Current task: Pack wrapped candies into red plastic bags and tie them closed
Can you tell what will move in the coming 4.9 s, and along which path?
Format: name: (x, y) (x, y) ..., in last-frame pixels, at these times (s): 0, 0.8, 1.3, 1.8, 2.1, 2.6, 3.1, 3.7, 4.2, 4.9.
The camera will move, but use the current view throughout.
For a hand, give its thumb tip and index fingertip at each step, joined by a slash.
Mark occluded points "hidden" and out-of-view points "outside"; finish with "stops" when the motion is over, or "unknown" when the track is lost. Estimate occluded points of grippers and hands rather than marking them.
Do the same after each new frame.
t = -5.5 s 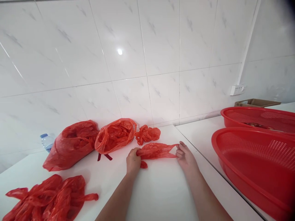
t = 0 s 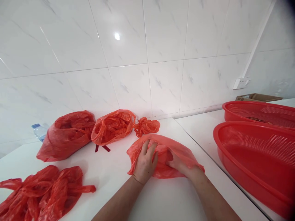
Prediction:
red plastic bag: (164, 155) (165, 160) (166, 160) (166, 157) (164, 159) (163, 160) (167, 158) (167, 160) (165, 162) (164, 161)
left hand: (155, 153)/(157, 143) (163, 173)/(158, 150) (166, 175)/(159, 151) (162, 164)/(156, 153) (154, 148)/(154, 153) (157, 155)/(154, 144) (164, 161)/(169, 154) (163, 160)/(165, 160) (165, 167)/(156, 146) (165, 166)/(155, 147)
right hand: (169, 161)/(170, 157) (179, 142)/(175, 145) (172, 145)/(174, 148) (167, 160)/(171, 146) (167, 164)/(169, 146) (165, 162)/(168, 148) (171, 144)/(173, 141) (172, 145)/(172, 144) (169, 157)/(170, 147) (166, 151)/(164, 142)

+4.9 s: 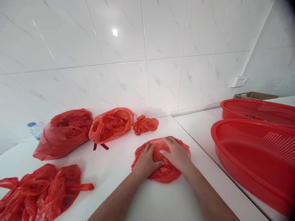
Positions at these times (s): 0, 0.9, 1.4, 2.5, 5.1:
red plastic bag: (162, 158) (162, 159) (161, 160) (151, 153) (151, 153)
left hand: (163, 163)/(154, 144) (163, 163)/(155, 146) (163, 163)/(154, 146) (195, 200)/(201, 195) unknown
right hand: (164, 149)/(163, 140) (164, 152)/(165, 152) (164, 149)/(164, 142) (179, 137)/(173, 135) unknown

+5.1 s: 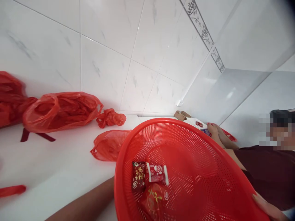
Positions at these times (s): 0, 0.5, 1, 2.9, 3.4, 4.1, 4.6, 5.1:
red perforated plastic basket: hidden hidden (189, 186) (191, 156) stops
dark red wrapped candy: hidden hidden (156, 168) (166, 144) stops
pair of red and red-white wrapped candies: hidden hidden (167, 180) (173, 152) stops

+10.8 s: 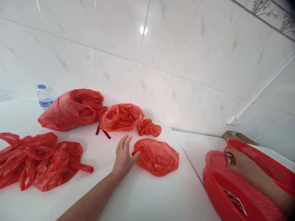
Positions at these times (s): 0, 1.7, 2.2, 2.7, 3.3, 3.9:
dark red wrapped candy: (230, 160) (153, 155) stops
pair of red and red-white wrapped candies: (236, 201) hidden hidden (190, 154) (156, 156) (158, 155)
left hand: (137, 150)/(133, 138) (139, 155)/(138, 150) (138, 156)/(139, 150) (138, 156)/(139, 151) stops

